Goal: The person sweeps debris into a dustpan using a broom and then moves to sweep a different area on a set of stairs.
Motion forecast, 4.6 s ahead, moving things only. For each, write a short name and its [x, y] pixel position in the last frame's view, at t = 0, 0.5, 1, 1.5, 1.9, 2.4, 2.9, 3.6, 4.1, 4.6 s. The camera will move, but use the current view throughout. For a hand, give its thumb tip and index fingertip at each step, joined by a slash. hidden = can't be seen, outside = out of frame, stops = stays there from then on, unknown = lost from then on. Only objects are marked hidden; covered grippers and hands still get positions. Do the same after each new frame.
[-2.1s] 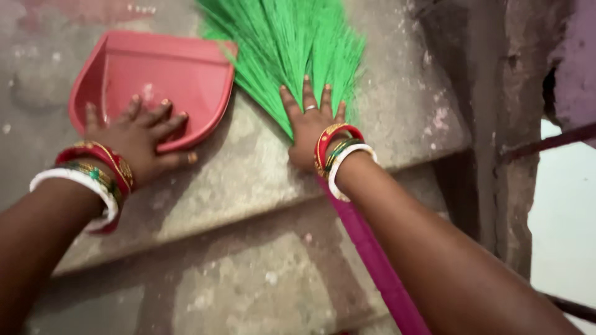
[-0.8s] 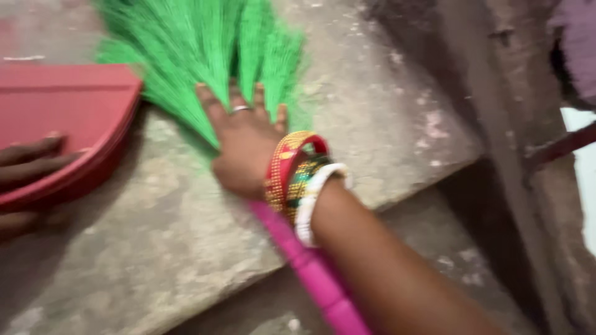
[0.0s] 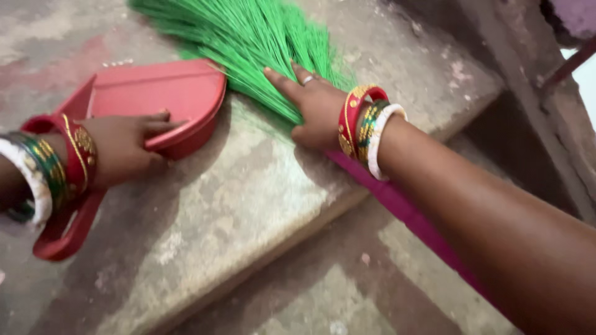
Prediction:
red plastic dustpan: [140, 114] [146, 118] [157, 125] [150, 131] [150, 132] [160, 132] [148, 142] [150, 143] [144, 152] [100, 166]
green broom with pink handle: [317, 126] [302, 132] [314, 137] [383, 147] [473, 187] [415, 140] [315, 178] [308, 206] [329, 215] [273, 247]
left hand: [170, 162]/[176, 113] [177, 161]/[199, 120] [181, 169]/[200, 136] [168, 170]/[193, 144] [185, 179]/[198, 149] [184, 176]/[195, 147] [172, 190]/[190, 157] [175, 191]/[196, 159] [166, 199]/[189, 162] [147, 225]/[169, 162]
right hand: [298, 134]/[268, 67] [299, 146]/[262, 81] [342, 164]/[290, 108] [403, 188]/[369, 108] [507, 220]/[442, 125] [427, 164]/[403, 79] [298, 181]/[290, 108] [307, 232]/[278, 138] [304, 239]/[310, 132] [254, 275]/[243, 160]

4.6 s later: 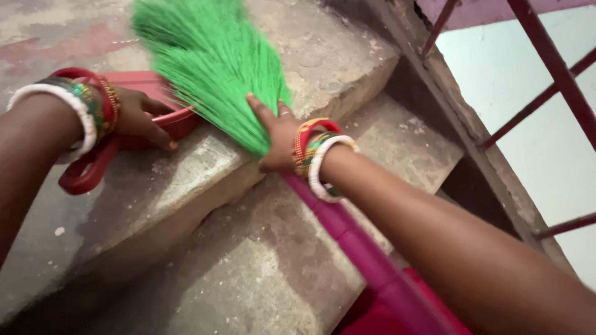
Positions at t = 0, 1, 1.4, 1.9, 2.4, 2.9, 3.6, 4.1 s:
red plastic dustpan: [130, 110] [139, 110] [138, 107] [134, 104] [141, 107] [140, 110] [99, 96] [99, 83]
green broom with pink handle: [275, 149] [311, 101] [329, 77] [332, 97] [328, 91] [296, 112] [329, 88] [320, 91]
left hand: [174, 151]/[177, 115] [190, 138]/[188, 105] [185, 138]/[180, 104] [187, 137]/[182, 103] [193, 135]/[192, 99] [190, 138]/[189, 102] [131, 144]/[134, 107] [124, 138]/[133, 106]
right hand: [264, 170]/[249, 90] [327, 120]/[290, 66] [346, 95]/[306, 39] [341, 113]/[307, 62] [330, 108]/[287, 55] [300, 122]/[271, 74] [323, 85]/[308, 44] [323, 100]/[284, 46]

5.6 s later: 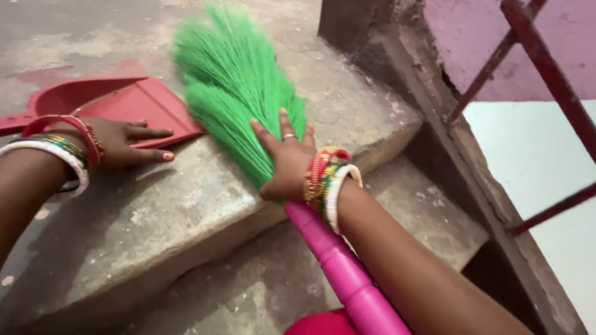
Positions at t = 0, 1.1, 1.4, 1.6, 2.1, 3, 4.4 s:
red plastic dustpan: [112, 112] [121, 111] [111, 119] [111, 119] [100, 112] [113, 119] [115, 119]
green broom with pink handle: [284, 181] [301, 178] [320, 179] [265, 194] [223, 223] [328, 201] [329, 186]
left hand: [169, 162]/[167, 135] [171, 157]/[171, 131] [139, 180]/[165, 146] [168, 179]/[170, 140] [146, 172]/[154, 154] [175, 172]/[179, 140] [177, 168]/[176, 136]
right hand: [266, 193]/[253, 115] [294, 171]/[283, 114] [307, 170]/[304, 119] [248, 190]/[239, 138] [202, 241]/[183, 142] [315, 179]/[290, 123] [312, 170]/[300, 119]

